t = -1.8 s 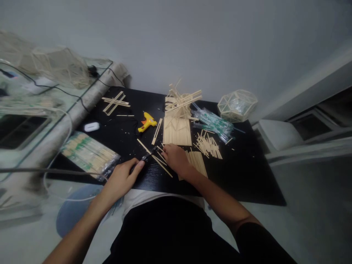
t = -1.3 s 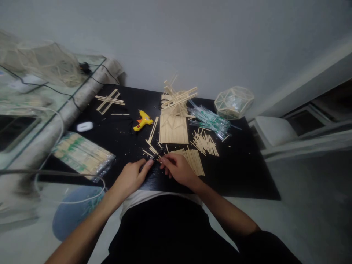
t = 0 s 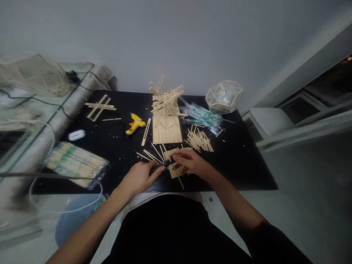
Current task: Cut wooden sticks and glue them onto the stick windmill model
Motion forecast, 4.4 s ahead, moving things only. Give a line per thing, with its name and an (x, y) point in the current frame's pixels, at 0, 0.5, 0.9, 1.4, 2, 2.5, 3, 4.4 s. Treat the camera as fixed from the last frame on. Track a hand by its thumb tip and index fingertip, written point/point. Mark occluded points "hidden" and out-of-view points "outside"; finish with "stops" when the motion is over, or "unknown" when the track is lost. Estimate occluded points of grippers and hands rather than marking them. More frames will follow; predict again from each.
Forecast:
black pruning shears: (159, 166) (163, 165) (147, 157) (141, 153) (140, 151) (141, 151) (138, 153) (127, 150)
thin wooden stick: (175, 169) (178, 162) (197, 150) (209, 149) (201, 154) (210, 156) (206, 167) (205, 163)
left hand: (164, 166)/(161, 167) (167, 167)/(157, 169) (146, 157)/(142, 174) (140, 152)/(141, 169) (139, 151)/(142, 167) (141, 150)/(142, 166) (137, 150)/(140, 165) (124, 149)/(138, 158)
right hand: (171, 159)/(169, 158) (172, 155)/(176, 157) (192, 137)/(195, 140) (198, 133)/(203, 134) (197, 142)/(197, 136) (207, 143)/(206, 140) (207, 151)/(206, 154) (205, 148)/(208, 150)

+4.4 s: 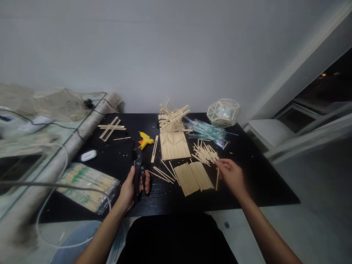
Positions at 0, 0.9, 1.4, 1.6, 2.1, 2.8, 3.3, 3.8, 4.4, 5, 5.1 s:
black pruning shears: (139, 167) (136, 166) (137, 167) (136, 167) (137, 167) (137, 167) (137, 170) (138, 169) (137, 168) (179, 146) (173, 145)
thin wooden stick: (217, 177) (169, 170) (166, 173) (165, 175) hidden hidden hidden hidden hidden hidden hidden
small bunch of wooden sticks: (164, 173) (164, 173) (164, 173) (164, 173) (160, 173) (161, 171) (159, 167) (157, 165) (183, 152) (212, 142) (212, 141)
left hand: (136, 165)/(148, 175) (133, 162)/(146, 170) (134, 161)/(147, 170) (134, 161)/(148, 171) (135, 162)/(148, 171) (136, 162)/(149, 172) (136, 164)/(147, 174) (137, 164)/(147, 173) (137, 161)/(149, 172) (183, 153)/(179, 154) (178, 153)/(174, 155)
right hand: (215, 161)/(217, 163) (166, 162)/(169, 160) (166, 163)/(163, 160) (165, 169)/(162, 166) (163, 187)/(162, 179) (167, 178)/(167, 172) (169, 172)/(164, 168) (162, 171)/(160, 170) (174, 148)/(186, 158) (204, 134)/(209, 148) (205, 134)/(208, 149)

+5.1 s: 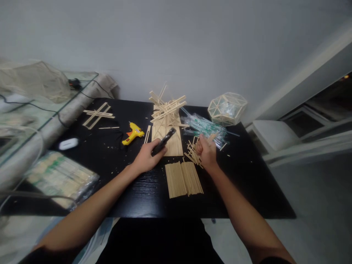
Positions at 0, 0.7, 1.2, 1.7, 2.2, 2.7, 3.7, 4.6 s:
black pruning shears: (163, 142) (150, 142) (149, 142) (143, 138) (146, 140) (149, 141) (150, 142) (150, 144)
small bunch of wooden sticks: (208, 142) (199, 147) (196, 148) (163, 146) stops
large bunch of cut wooden sticks: (193, 178) (193, 178) (193, 178) (193, 178) (193, 178) (187, 176) (186, 169) (197, 170)
left hand: (167, 152)/(163, 153) (154, 148)/(150, 149) (153, 146)/(150, 149) (149, 142)/(147, 145) (150, 144)/(148, 147) (151, 145)/(149, 147) stops
right hand: (201, 134)/(203, 150) (193, 138)/(194, 150) (190, 140)/(196, 154) (159, 148)/(160, 146) (177, 152)/(178, 150) (187, 175)/(192, 165) (193, 175)/(192, 169) (198, 175)/(192, 167)

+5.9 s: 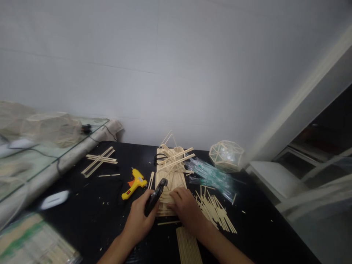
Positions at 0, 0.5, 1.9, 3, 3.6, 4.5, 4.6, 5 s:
black pruning shears: (155, 197) (155, 196) (162, 194) (161, 194) (163, 195) (161, 193) (160, 193) (149, 186)
flat panel of wooden sticks: (188, 246) (188, 246) outside (212, 259) (211, 255) stops
short wooden stick: (169, 222) (169, 222) (169, 222) (169, 222) (189, 235) (161, 239) (155, 243) (151, 240)
left hand: (159, 199)/(158, 202) (159, 199)/(158, 202) (160, 204)/(157, 204) (160, 204)/(157, 203) (160, 205)/(159, 202) (160, 204)/(158, 204) (159, 204)/(157, 203) (154, 196)/(152, 197)
right hand: (168, 206)/(170, 197) (176, 222)/(176, 220) (200, 253)/(191, 237) (192, 228)/(184, 226) (195, 242)/(188, 226) (166, 249)/(161, 245) (159, 250)/(154, 240) (156, 248)/(150, 232)

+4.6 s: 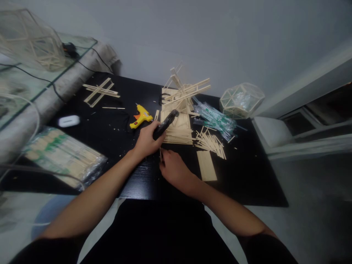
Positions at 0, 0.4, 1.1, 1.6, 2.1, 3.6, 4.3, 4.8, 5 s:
black pruning shears: (165, 125) (154, 117) (136, 106) (136, 106) (134, 106) (138, 107) (145, 113) (160, 124) (160, 120)
short wooden stick: (161, 155) (157, 153) (158, 187) (144, 160) (150, 154) (150, 148) (176, 157) (176, 161) (176, 161)
left hand: (164, 133)/(162, 132) (159, 126)/(158, 127) (151, 118)/(149, 121) (150, 117)/(149, 120) (149, 116)/(148, 119) (151, 119)/(150, 120) (155, 122)/(154, 124) (162, 131)/(158, 134) (162, 128)/(157, 129)
right hand: (163, 161)/(159, 156) (161, 160)/(156, 151) (174, 186)/(172, 192) (156, 158)/(153, 161) (162, 154)/(159, 156) (151, 147)/(150, 148) (183, 162)/(179, 160) (182, 140)/(181, 142) (179, 143)/(179, 144)

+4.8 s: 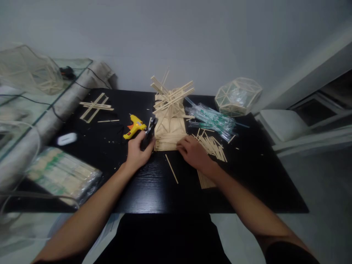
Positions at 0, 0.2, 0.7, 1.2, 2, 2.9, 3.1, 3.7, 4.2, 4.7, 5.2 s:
black pruning shears: (149, 133) (148, 130) (107, 131) (100, 137) (90, 146) stops
short wooden stick: hidden hidden hidden hidden (177, 163) (169, 168) (174, 166) (169, 167) stops
left hand: (155, 139)/(151, 143) (154, 137)/(149, 138) (110, 133)/(92, 137) unknown
right hand: (178, 146)/(177, 147) (176, 148)/(176, 150) (175, 148)/(176, 151) (179, 146)/(176, 151) (178, 171)/(174, 167) (181, 184)/(175, 176) (178, 180)/(172, 176) (168, 187)/(166, 177) (168, 181)/(167, 177) stops

